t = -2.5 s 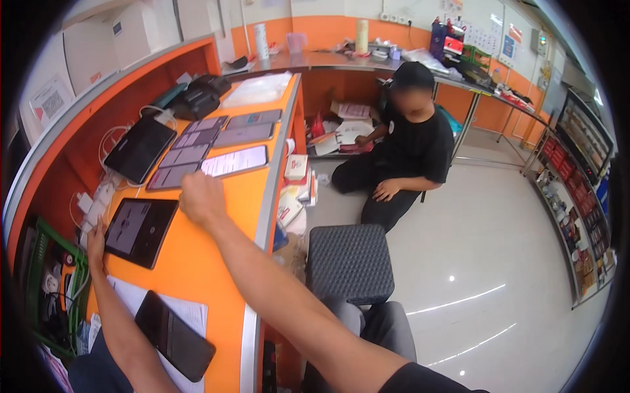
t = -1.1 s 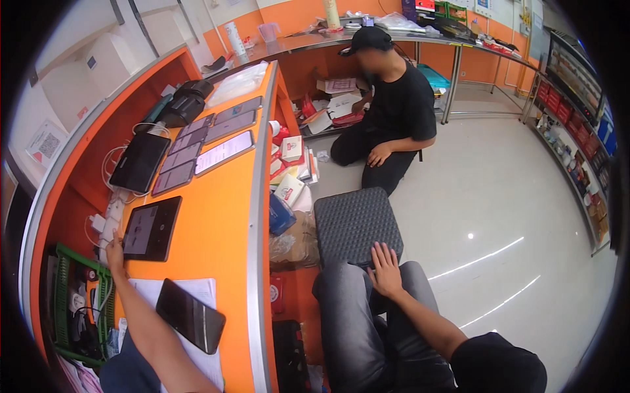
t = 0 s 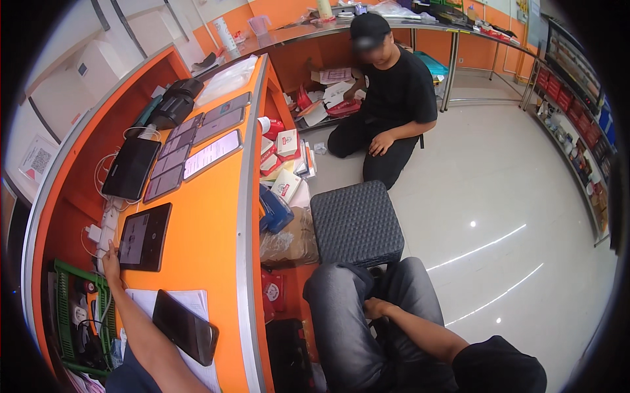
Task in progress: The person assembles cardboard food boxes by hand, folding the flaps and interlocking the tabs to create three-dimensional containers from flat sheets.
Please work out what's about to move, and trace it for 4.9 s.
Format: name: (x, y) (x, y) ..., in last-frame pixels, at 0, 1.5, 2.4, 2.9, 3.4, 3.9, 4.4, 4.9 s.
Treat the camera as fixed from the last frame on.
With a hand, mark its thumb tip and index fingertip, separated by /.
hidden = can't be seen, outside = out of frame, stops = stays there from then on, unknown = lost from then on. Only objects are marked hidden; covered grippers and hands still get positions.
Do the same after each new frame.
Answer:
right hand: (357, 317)/(361, 313) (364, 285)/(367, 258) (362, 309)/(365, 291) (363, 309)/(367, 300) stops

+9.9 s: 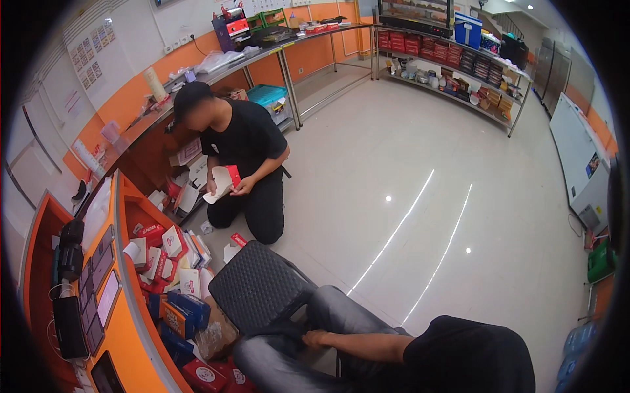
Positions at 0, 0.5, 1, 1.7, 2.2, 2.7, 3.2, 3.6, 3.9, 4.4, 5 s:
orange and blue cardboard food box with white interior: hidden hidden hidden (224, 233) (253, 261) (259, 283) (264, 247) (329, 257) (299, 252) (324, 220) (368, 260)
right hand: (307, 347)/(306, 341) (314, 345)/(312, 336) (338, 333)/(338, 326) (316, 337)/(312, 332) (285, 287)/(276, 285) (282, 318)/(283, 316) (277, 291)/(277, 287) (329, 295)/(323, 287) (349, 297)/(339, 276) (372, 253)/(372, 237) (385, 252)/(383, 246)

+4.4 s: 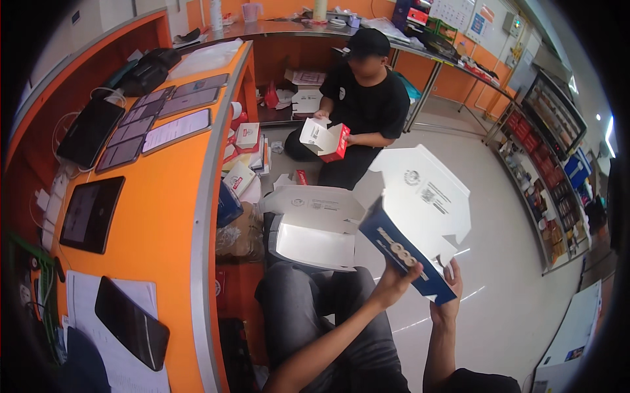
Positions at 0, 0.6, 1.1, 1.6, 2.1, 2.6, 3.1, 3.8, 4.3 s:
orange and blue cardboard food box with white interior: (415, 218) (421, 273) (382, 250) (396, 265) (397, 269) (400, 265) (409, 274) stops
left hand: (420, 264)/(407, 244) (424, 283)/(411, 276) (411, 263)/(409, 270) (411, 260)/(415, 266) (413, 265)/(422, 269) (415, 262)/(423, 263) (421, 269)/(428, 277) stops
right hand: (443, 269)/(443, 258) (443, 275)/(442, 271) (396, 297)/(409, 263) (416, 319)/(434, 265) (413, 316)/(442, 282) (424, 300)/(445, 272) (428, 309)/(425, 291) (426, 303)/(428, 282) (424, 296)/(431, 273)

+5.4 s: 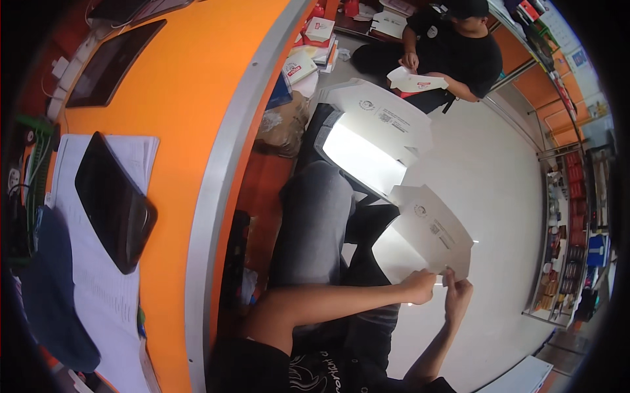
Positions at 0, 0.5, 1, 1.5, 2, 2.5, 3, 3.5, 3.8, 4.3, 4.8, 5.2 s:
orange and blue cardboard food box with white interior: (421, 239) (420, 233) (421, 238) (467, 245) (450, 256) (466, 274) (458, 279) (440, 295) (419, 305) (413, 306) (411, 306) (407, 300)
left hand: (427, 291)/(424, 285) (426, 285)/(422, 281) (427, 285)/(428, 278) (472, 221)/(472, 211) (477, 244)/(480, 203) (479, 235)/(480, 235) (477, 219)/(468, 234) (467, 251)/(469, 245) (446, 276)/(445, 275) (446, 290)/(426, 287) (439, 283)/(421, 277) (396, 269)/(406, 265)
right hand: (450, 270)/(449, 269) (443, 258)/(441, 262) (433, 271)/(430, 269) (470, 266)/(459, 258) (463, 259)/(448, 257) (502, 284)/(496, 268) (500, 268)/(483, 278) (479, 281)/(480, 270) (454, 287)/(454, 272) (449, 297)/(445, 285) (447, 289)/(444, 284) (446, 298)/(441, 284)

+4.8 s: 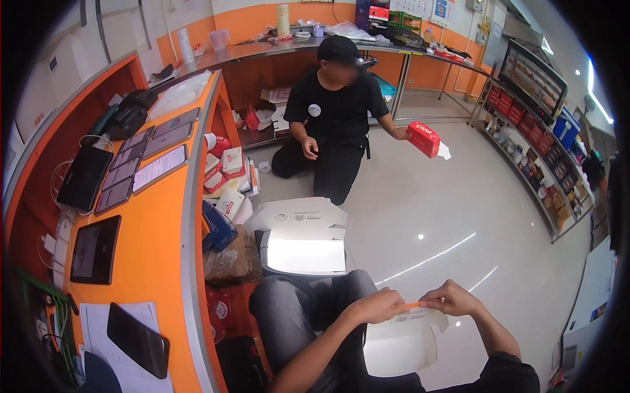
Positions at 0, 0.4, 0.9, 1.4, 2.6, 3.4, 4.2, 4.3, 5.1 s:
orange and blue cardboard food box with white interior: (402, 339) (396, 336) (394, 344) (391, 339) (389, 351) (385, 350) (390, 324) (388, 322) (388, 316)
left hand: (412, 309)/(398, 312) (367, 320)/(377, 312) (371, 355)/(368, 335) (380, 338)/(366, 327) (400, 319)/(392, 305) (393, 315)/(393, 300) (376, 300)/(375, 294) (373, 300)/(371, 293) (369, 306)/(366, 296)
right hand: (424, 307)/(420, 305) (433, 313)/(420, 306) (420, 343)/(410, 328) (417, 328)/(419, 310) (404, 325)/(403, 309) (404, 319)/(399, 307) (408, 296)/(414, 277) (406, 295)/(410, 276) (408, 296)/(409, 285)

